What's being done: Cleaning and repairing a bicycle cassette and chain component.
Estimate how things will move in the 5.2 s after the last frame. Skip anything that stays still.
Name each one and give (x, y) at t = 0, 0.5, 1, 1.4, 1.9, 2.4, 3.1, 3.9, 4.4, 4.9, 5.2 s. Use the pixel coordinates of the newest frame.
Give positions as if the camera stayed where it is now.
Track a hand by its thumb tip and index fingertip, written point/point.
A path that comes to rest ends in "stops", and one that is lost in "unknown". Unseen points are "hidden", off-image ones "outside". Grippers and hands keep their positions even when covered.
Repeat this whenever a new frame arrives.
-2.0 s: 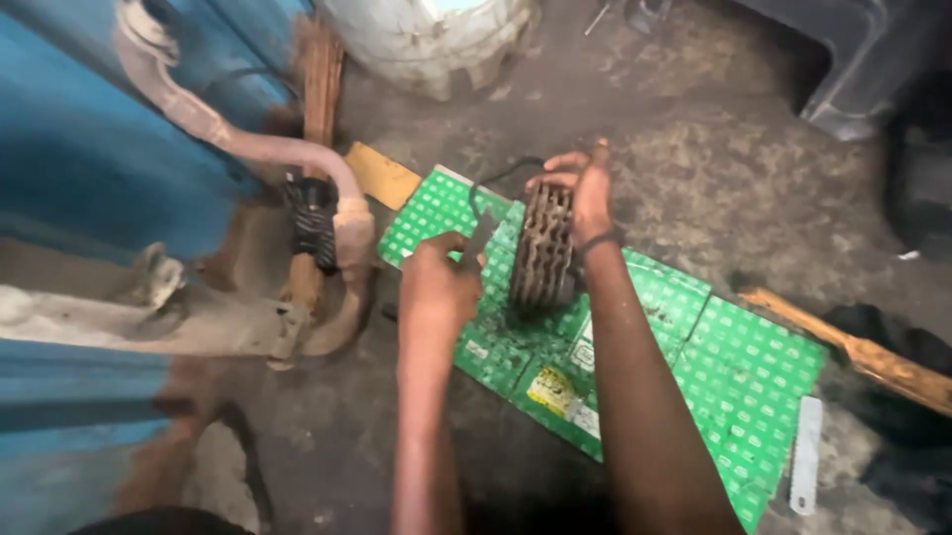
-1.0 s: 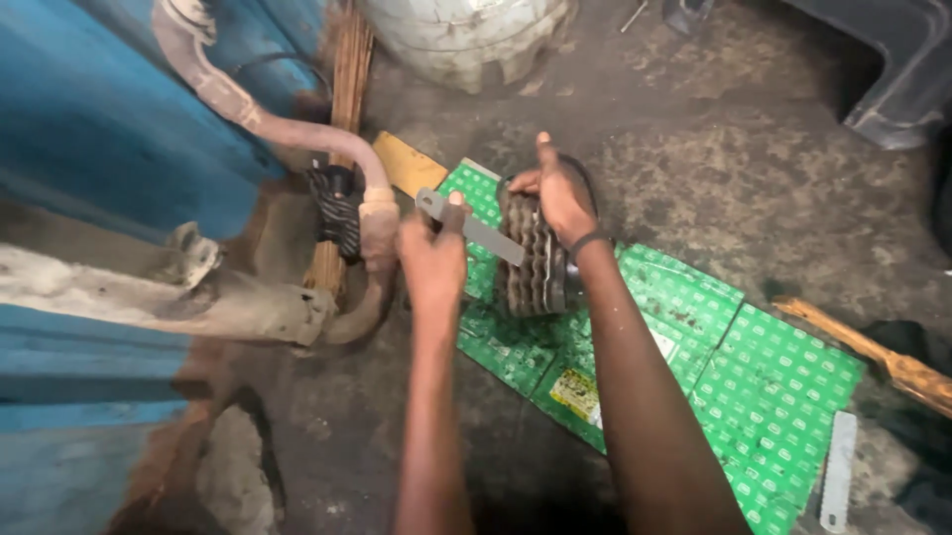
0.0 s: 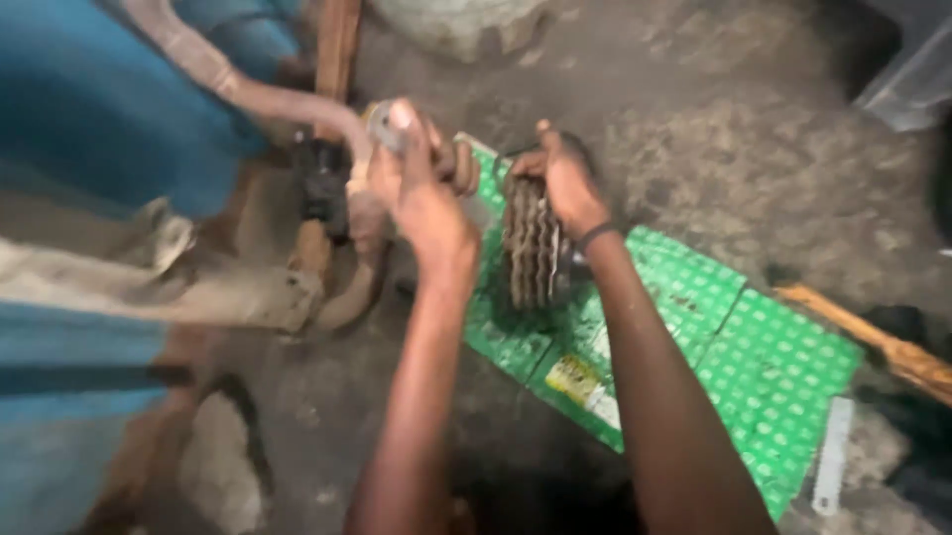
rusty toothed metal disc stack: (533, 245) (542, 248) (535, 242) (531, 249) (536, 259) (520, 259) (536, 244) (541, 232) (560, 230) stops
flat grey hacksaw blade: (399, 141) hidden hidden hidden hidden (432, 225) (426, 220) (424, 380) stops
black-handled screwdriver: (408, 290) (408, 290) (408, 290) (408, 290) (408, 290) (408, 290) (408, 290) (412, 292) (438, 216) (462, 247) (415, 207)
left hand: (398, 112)/(427, 151) (501, 158)/(506, 163) (448, 139)/(476, 168) (416, 138)/(447, 170) (456, 138)/(481, 165) (399, 185)/(421, 201) (389, 173)/(426, 188) (430, 285)/(423, 284) (484, 216)/(435, 161) (483, 239)/(440, 203) (483, 195)/(453, 179)
right hand: (548, 124)/(515, 171) (543, 129)/(510, 167) (547, 130)/(518, 174) (543, 138)/(515, 177) (530, 139)/(507, 174) (517, 144)/(490, 186) (558, 134)/(520, 183) (562, 124)/(536, 160) (572, 119)/(542, 155) (584, 129)/(555, 167) (586, 121)/(555, 159)

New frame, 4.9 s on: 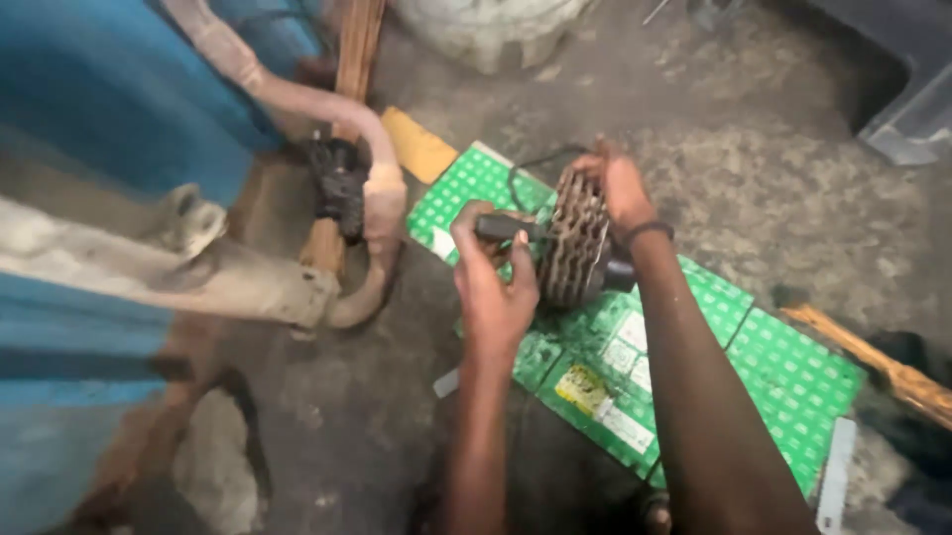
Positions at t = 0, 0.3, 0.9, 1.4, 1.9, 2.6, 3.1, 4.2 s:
rusty toothed metal disc stack: (577, 238) (576, 231) (589, 235) (577, 235) (578, 239) (581, 240) (584, 250) (598, 259)
black-handled screwdriver: (521, 230) (496, 184) (549, 203) (516, 175) (498, 173) (485, 166) hidden (525, 167)
left hand: (514, 231)/(476, 192) (523, 186)/(497, 167) (557, 187)/(556, 181) (497, 140)/(500, 166) (460, 128)/(477, 182) (459, 118)/(483, 181) (526, 108)/(529, 161) (530, 119)/(551, 156)
right hand: (605, 133)/(573, 169) (608, 126)/(574, 160) (611, 131)/(575, 164) (607, 136)/(570, 160) (610, 139)/(580, 161) (619, 143)/(586, 162) (617, 153)/(585, 183) (604, 156)/(590, 176)

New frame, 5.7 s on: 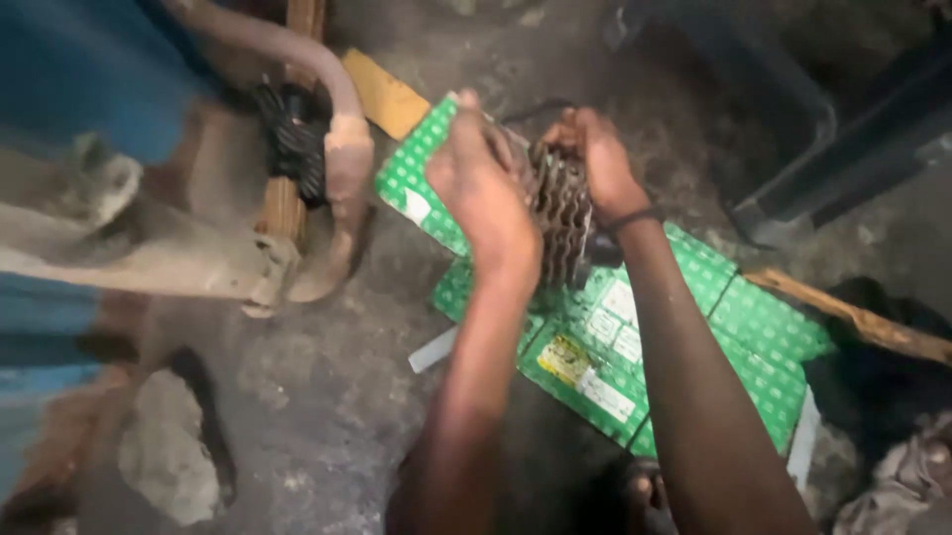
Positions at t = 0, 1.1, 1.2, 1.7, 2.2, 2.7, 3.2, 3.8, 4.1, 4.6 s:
rusty toothed metal disc stack: (564, 218) (561, 224) (560, 225) (567, 224) (565, 220) (592, 230) (586, 231) (593, 240) (575, 238) (599, 258)
black-handled screwdriver: (503, 166) (497, 199) (500, 186) (491, 169) (481, 151) (541, 148) hidden hidden hidden hidden
left hand: (459, 99)/(493, 166) (435, 100)/(466, 158) (430, 80)/(470, 134) (423, 49)/(455, 128) (390, 65)/(438, 105) (532, 100)/(543, 162) (537, 68)/(559, 127) (578, 112)/(586, 150) (575, 140)/(567, 197) (587, 175)/(591, 211)
right hand: (582, 111)/(553, 137) (574, 113)/(540, 161) (575, 111)/(541, 159) (594, 115)/(567, 138) (594, 112)/(558, 156) (607, 130)/(578, 160) (616, 130)/(581, 149) (617, 136)/(576, 137) (604, 131)/(580, 146) (605, 137)/(566, 173)

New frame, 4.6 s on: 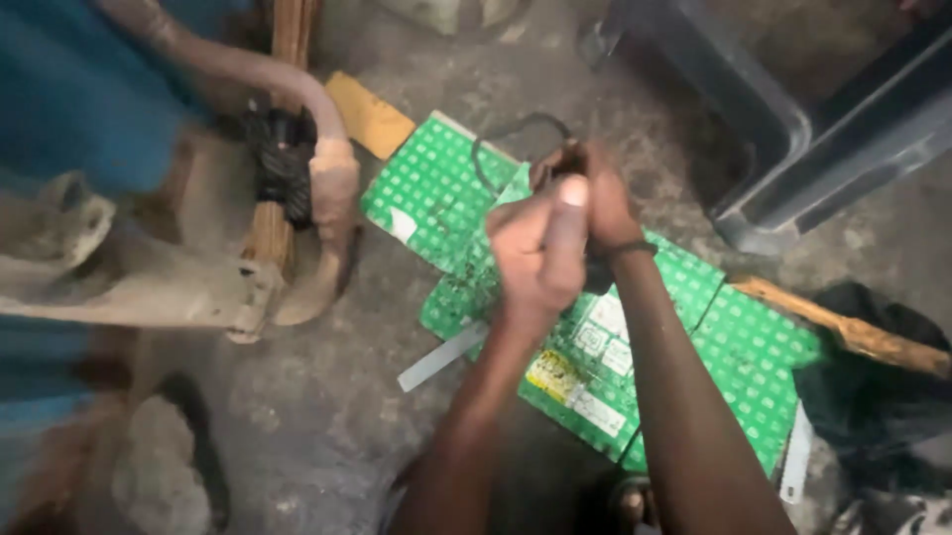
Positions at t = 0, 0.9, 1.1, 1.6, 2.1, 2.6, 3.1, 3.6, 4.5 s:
rusty toothed metal disc stack: (586, 253) (561, 218) (549, 231) (530, 223) (537, 228) (531, 214) (531, 225) (535, 215) (540, 218)
black-handled screwdriver: hidden hidden (429, 199) (488, 197) (474, 189) (457, 179) (435, 166) hidden hidden
left hand: (560, 174)/(567, 209) (521, 135)/(540, 167) (318, 151)/(408, 203) (428, 136)/(468, 202) (428, 118)/(471, 173) (428, 121)/(474, 177) (373, 137)/(431, 183) (444, 137)/(479, 178) (419, 109)/(469, 174)
right hand: (587, 131)/(549, 169) (585, 126)/(550, 150) (588, 122)/(551, 146) (551, 112)/(527, 145) (560, 116)/(536, 146) (555, 111)/(529, 147) (568, 116)/(537, 144) (570, 114)/(543, 146) (575, 119)/(549, 142)

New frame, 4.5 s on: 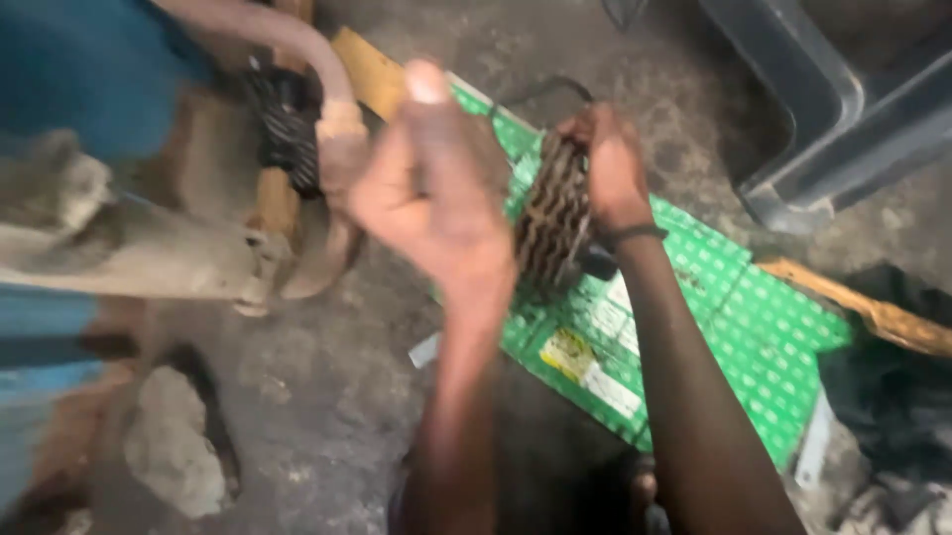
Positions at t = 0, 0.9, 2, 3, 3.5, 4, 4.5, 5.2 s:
rusty toothed metal disc stack: (556, 214) (568, 217) (576, 222) (567, 223) (557, 224) (569, 213) (565, 212) (562, 224)
black-handled screwdriver: hidden (503, 159) (519, 194) (456, 181) (444, 183) (439, 249) (436, 283) (436, 283)
left hand: (428, 111)/(483, 183) (506, 77)/(515, 108) (519, 130)/(540, 150) (486, 93)/(503, 161) (461, 92)/(470, 162) (438, 243)/(417, 233) (477, 334)/(475, 328) (483, 336)/(482, 318)
right hand: (600, 108)/(570, 132) (587, 106)/(561, 138) (603, 118)/(566, 138) (616, 109)/(578, 135) (600, 113)/(569, 142) (598, 97)/(557, 146) (590, 95)/(556, 130) (574, 106)/(540, 153)

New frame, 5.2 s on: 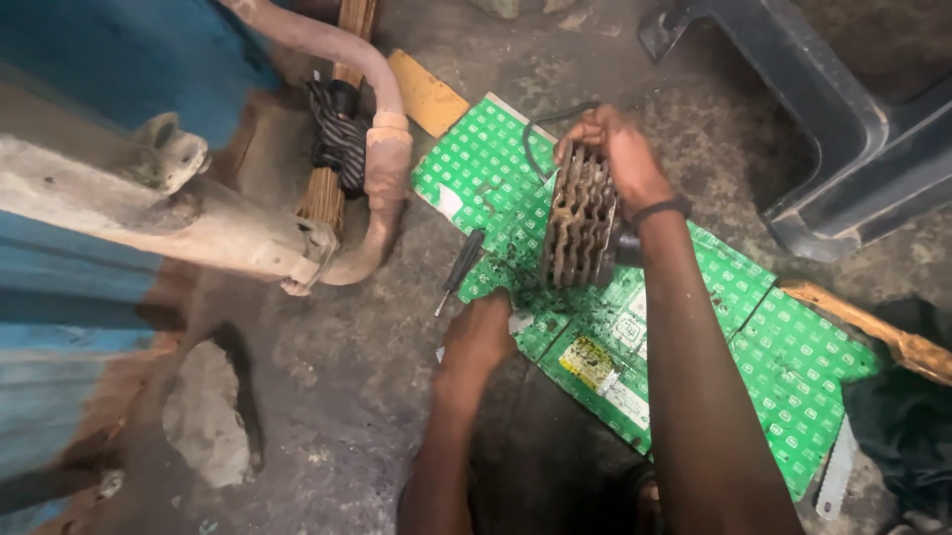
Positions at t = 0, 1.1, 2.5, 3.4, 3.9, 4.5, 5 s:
rusty toothed metal disc stack: (583, 217) (572, 226) (588, 232) (585, 225) (574, 240) (569, 233) (579, 230)
black-handled screwdriver: (461, 269) (490, 169) (556, 109) (530, 34) (569, 65) (573, 85) (557, 35)
left hand: (500, 325)/(501, 308) (519, 139)/(513, 123) (578, 36)/(564, 40) outside (609, 1)/(592, 10) (597, 49)/(580, 86) (592, 17)/(581, 59)
right hand: (600, 108)/(566, 150) (595, 103)/(558, 141) (628, 106)/(572, 139) (618, 101)/(568, 140) (609, 114)/(572, 110) (599, 126)/(573, 122) (612, 122)/(577, 148)

